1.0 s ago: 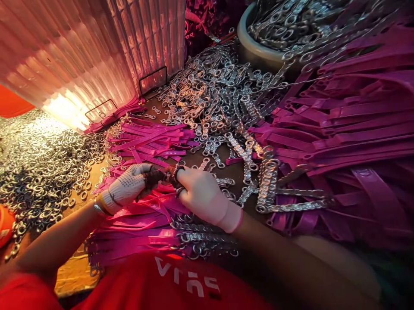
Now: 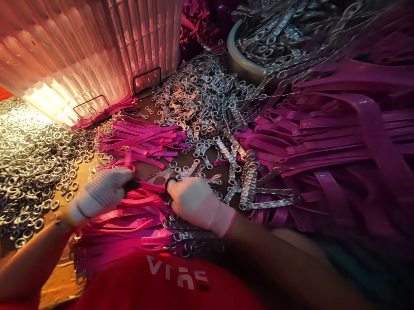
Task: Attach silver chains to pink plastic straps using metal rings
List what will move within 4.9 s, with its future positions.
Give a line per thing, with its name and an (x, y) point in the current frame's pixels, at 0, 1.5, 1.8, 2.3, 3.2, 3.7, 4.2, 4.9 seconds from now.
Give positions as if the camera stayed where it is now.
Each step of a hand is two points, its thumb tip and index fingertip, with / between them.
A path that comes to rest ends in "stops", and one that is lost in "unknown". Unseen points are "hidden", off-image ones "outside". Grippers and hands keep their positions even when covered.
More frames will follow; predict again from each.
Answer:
pink plastic strap: hidden hidden hidden (144, 157) (126, 196) (126, 204) (132, 184) hidden
flat silver chain: hidden (182, 176) (185, 176) (194, 169) (190, 173) (188, 173) (192, 172) (186, 174)
left hand: (133, 186)/(135, 187) (159, 204)/(156, 215) (166, 204)/(157, 214) (157, 170)/(162, 165) (154, 190)/(155, 194) (157, 195)/(158, 201) (116, 189)/(120, 187) (153, 180)/(160, 180)
right hand: (176, 197)/(173, 194) (175, 207)/(164, 205) (169, 214)/(173, 211) (191, 179)/(178, 172) (172, 194)/(169, 192) (175, 198)/(169, 193) (178, 205)/(177, 202) (220, 115)/(227, 115)

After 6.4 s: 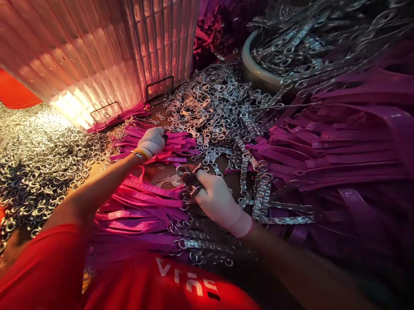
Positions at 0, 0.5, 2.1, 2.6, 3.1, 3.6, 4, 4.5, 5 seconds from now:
pink plastic strap: (155, 138) (140, 170) (145, 186) hidden hidden hidden hidden hidden hidden
pink plastic strap: hidden hidden hidden hidden hidden hidden (151, 153) (129, 157) (140, 170)
flat silver chain: (197, 170) (187, 171) (209, 194) hidden hidden hidden hidden hidden hidden
flat silver chain: hidden hidden hidden hidden (184, 180) (193, 180) (200, 175) (202, 173) (199, 176)
left hand: (167, 139)/(167, 139) (163, 164)/(161, 175) (106, 178)/(111, 175) (161, 198)/(168, 194) (164, 192)/(158, 202) (169, 191)/(160, 201) (147, 161)/(154, 159) (158, 170)/(156, 178) (166, 198)/(170, 199)
right hand: (191, 184)/(184, 185) (188, 186)/(179, 184) (218, 183)/(214, 180) (236, 163)/(235, 163) (176, 198)/(169, 190) (176, 212)/(175, 207) (188, 189)/(182, 189) (185, 191)/(176, 190) (184, 196)/(179, 195)

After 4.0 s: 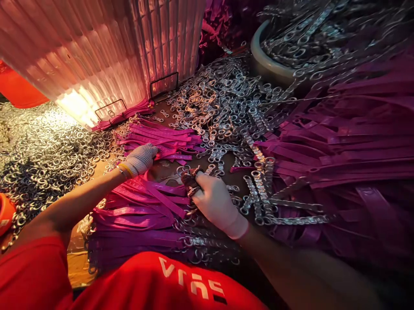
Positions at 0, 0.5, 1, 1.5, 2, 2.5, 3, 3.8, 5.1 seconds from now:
pink plastic strap: (155, 151) (134, 155) (145, 168) (146, 171) (145, 188) hidden hidden hidden hidden
flat silver chain: (206, 172) (208, 170) (205, 173) (204, 175) (204, 199) (206, 201) hidden hidden hidden
flat silver chain: hidden hidden hidden hidden hidden hidden (201, 178) (208, 173) hidden
left hand: (151, 158)/(158, 156) (163, 167)/(160, 175) (170, 195)/(175, 196) (169, 200)/(170, 207) (119, 181)/(123, 175) (164, 199)/(169, 193) (178, 202)/(169, 210) (172, 154)/(174, 154) (160, 208)/(172, 194)
right hand: (193, 187)/(187, 186) (190, 188)/(181, 187) (189, 193)/(184, 193) (182, 203)/(181, 200) (230, 195)/(227, 191) (259, 177)/(249, 186) (195, 211)/(179, 197) (199, 193)/(191, 189) unknown

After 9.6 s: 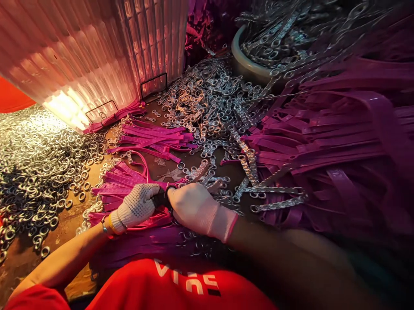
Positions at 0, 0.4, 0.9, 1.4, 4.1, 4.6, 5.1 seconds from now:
pink plastic strap: (142, 164) (139, 179) (137, 185) (133, 185) hidden hidden hidden
left hand: (158, 199)/(160, 206) (118, 205)/(125, 200) (159, 211)/(157, 219) (159, 209)/(158, 217) unknown
right hand: (173, 202)/(172, 200) (167, 215)/(174, 217) (181, 214)/(172, 209) (177, 209)/(167, 208) unknown

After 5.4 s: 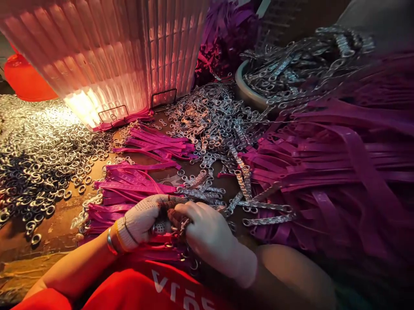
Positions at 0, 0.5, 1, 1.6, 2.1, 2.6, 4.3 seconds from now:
bunch of small metal rings: (160, 227) hidden hidden hidden hidden hidden (145, 214)
pink plastic strap: hidden (150, 168) (150, 168) (150, 168) (149, 160) (138, 181) (140, 181)
left hand: (183, 205)/(185, 208) (179, 204)/(179, 191) (167, 202)/(172, 200) (172, 207)/(164, 215) (173, 166)/(171, 161) (167, 184)/(159, 197) (159, 183)/(168, 192)
right hand: (186, 219)/(173, 216) (187, 206)/(186, 196) (176, 208)/(177, 199) (186, 228)/(179, 224) (204, 174)/(197, 171) (184, 205)/(178, 204) (231, 176)/(223, 184)

